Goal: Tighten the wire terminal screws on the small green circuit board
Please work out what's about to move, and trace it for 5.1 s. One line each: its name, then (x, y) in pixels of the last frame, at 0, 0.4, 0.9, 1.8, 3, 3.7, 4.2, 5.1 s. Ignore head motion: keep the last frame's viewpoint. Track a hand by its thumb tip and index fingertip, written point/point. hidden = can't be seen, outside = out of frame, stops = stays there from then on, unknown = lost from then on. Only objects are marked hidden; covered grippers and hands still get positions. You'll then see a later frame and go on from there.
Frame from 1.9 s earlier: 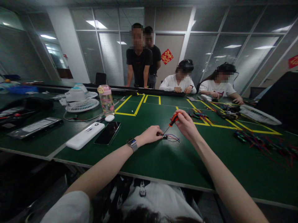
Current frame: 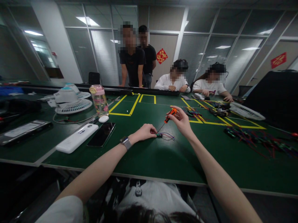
orange and black screwdriver: (167, 120) (173, 114) (171, 127) (198, 126) stops
left hand: (157, 137)/(158, 134) (158, 137)/(158, 134) (158, 134)/(159, 134) (157, 133)/(157, 134) (157, 135)/(157, 134) (154, 128)/(155, 129) (149, 121)/(150, 122) (157, 131)/(157, 132)
right hand: (169, 115)/(170, 108) (169, 117)/(169, 111) (170, 128)/(171, 129) (159, 136)/(158, 135) (160, 137)/(159, 135) (160, 137)/(161, 136) (160, 137)/(162, 136) (158, 134)/(159, 128)

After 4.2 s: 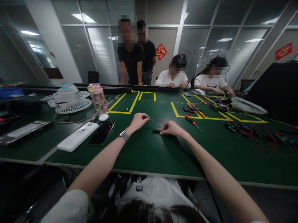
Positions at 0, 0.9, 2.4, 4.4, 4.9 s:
small green circuit board with wires: (156, 131) (158, 128) (200, 146) (225, 126) (227, 128)
left hand: (149, 118)/(150, 119) (157, 128)/(157, 128) (165, 127)/(167, 127) stops
right hand: (160, 134)/(162, 133) (158, 131)/(158, 124) (204, 149)/(204, 146) (223, 127)/(229, 128) (201, 114)/(200, 115)

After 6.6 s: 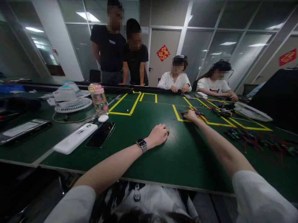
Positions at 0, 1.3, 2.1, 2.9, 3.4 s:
small green circuit board with wires: (184, 114) (176, 121) (169, 131) stops
right hand: (185, 116)/(183, 114) (181, 123)/(177, 121) (188, 114)/(187, 114) (188, 115)/(188, 114) (193, 116)/(195, 118)

